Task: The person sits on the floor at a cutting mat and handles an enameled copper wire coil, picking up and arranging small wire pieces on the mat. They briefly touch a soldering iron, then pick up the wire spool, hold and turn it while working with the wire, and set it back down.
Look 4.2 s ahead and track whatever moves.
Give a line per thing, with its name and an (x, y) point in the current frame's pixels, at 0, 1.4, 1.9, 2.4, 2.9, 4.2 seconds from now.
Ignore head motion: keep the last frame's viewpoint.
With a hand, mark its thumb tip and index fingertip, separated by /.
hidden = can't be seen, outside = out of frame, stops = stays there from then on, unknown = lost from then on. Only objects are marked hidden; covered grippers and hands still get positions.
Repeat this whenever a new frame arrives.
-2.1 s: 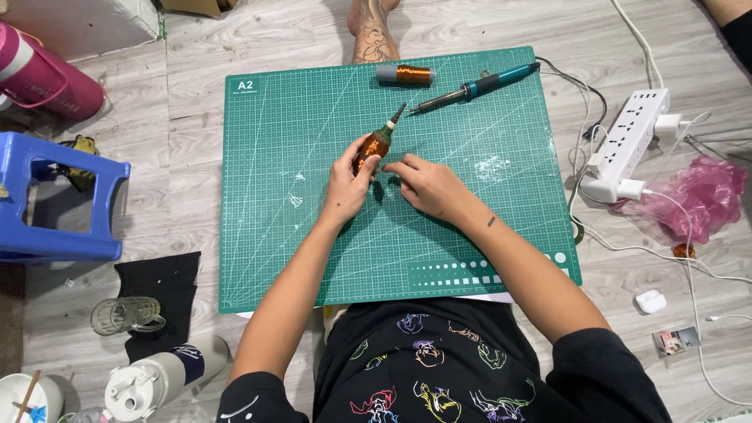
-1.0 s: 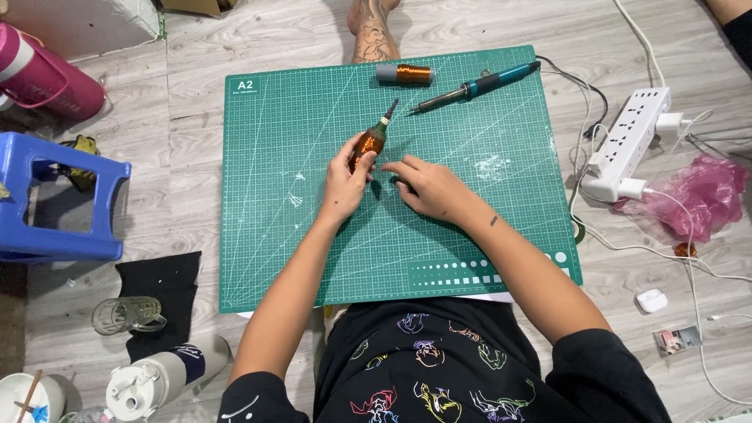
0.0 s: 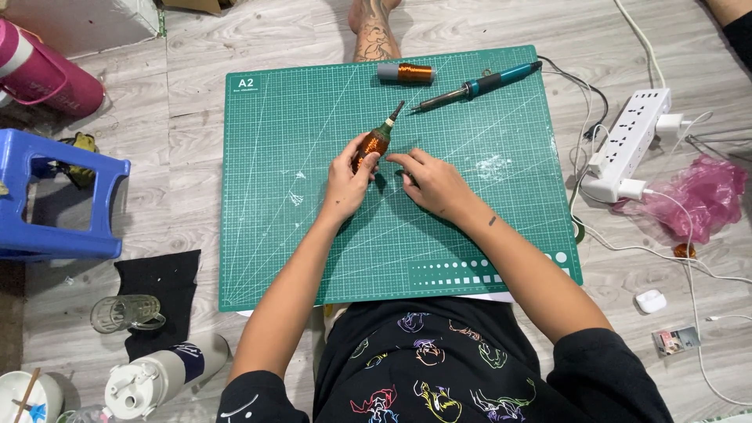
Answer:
right hand: (406, 175)/(391, 157) (409, 181)/(390, 162) (406, 172)/(400, 162) (403, 175)/(407, 176) (404, 169)/(395, 150) (397, 179)/(388, 173)

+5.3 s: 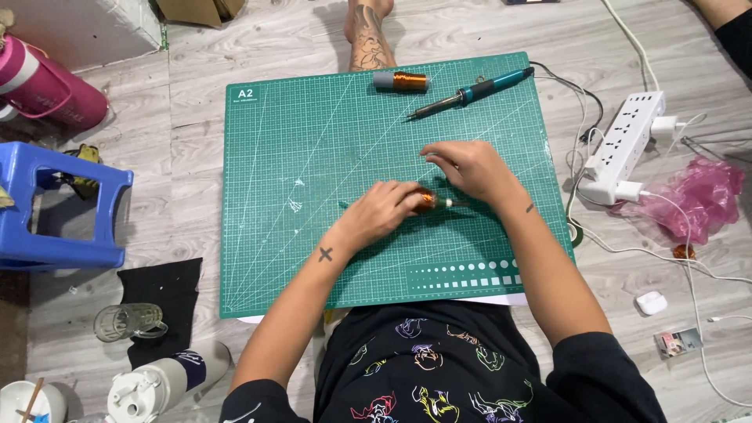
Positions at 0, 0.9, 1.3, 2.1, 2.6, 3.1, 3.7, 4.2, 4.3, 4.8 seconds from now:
green spindle wound with copper wire: (421, 201) (389, 177) (419, 206) (399, 187) (376, 170) (388, 176) (391, 180) (393, 184) (403, 196) (407, 199)
small tangle of copper wire: hidden hidden hidden (531, 208) (511, 197) hidden hidden hidden hidden hidden
left hand: (415, 208)/(422, 190) (388, 190)/(383, 170) (418, 219)/(413, 204) (399, 199)/(394, 181) (388, 183)/(373, 178) (391, 189)/(380, 175) (397, 197)/(381, 193) (392, 193)/(386, 177) (401, 203)/(398, 189) (407, 212)/(398, 198)
right hand: (429, 155)/(422, 149) (418, 175)/(399, 168) (424, 165)/(412, 167) (424, 168)/(411, 167) (410, 191)/(402, 194) (420, 185)/(406, 184) (426, 186)/(426, 187) (409, 195)/(409, 195) (414, 190)/(412, 192) (425, 179)/(422, 182)

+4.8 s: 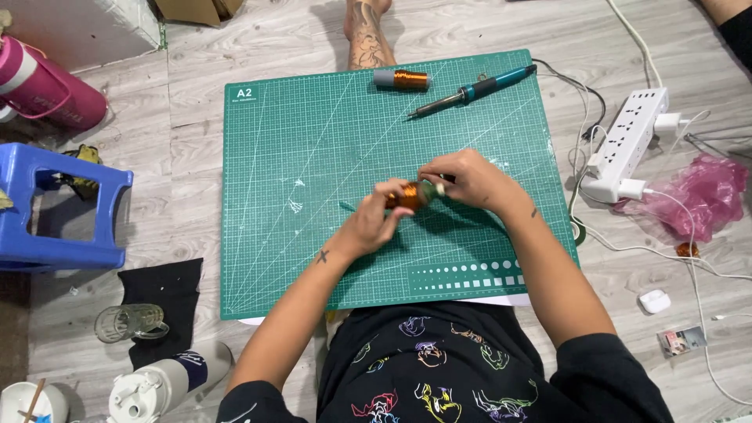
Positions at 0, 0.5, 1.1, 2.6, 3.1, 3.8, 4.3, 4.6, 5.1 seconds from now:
green spindle wound with copper wire: (408, 196) (382, 170) (381, 171) (350, 175) stops
left hand: (408, 209)/(399, 195) (385, 180)/(379, 158) (386, 180)/(384, 153) (397, 177)/(396, 162) (406, 177)/(405, 156) (389, 171)/(402, 157) (376, 172)/(399, 150) (464, 224)/(473, 194) (502, 231)/(511, 206)
right hand: (426, 176)/(423, 179) (409, 193)/(407, 193) (410, 190)/(411, 189) (454, 148)/(443, 139) (447, 164)/(443, 145) (493, 142)/(486, 136) (507, 151)/(501, 133) (589, 170)/(576, 155) (567, 195)/(570, 172)

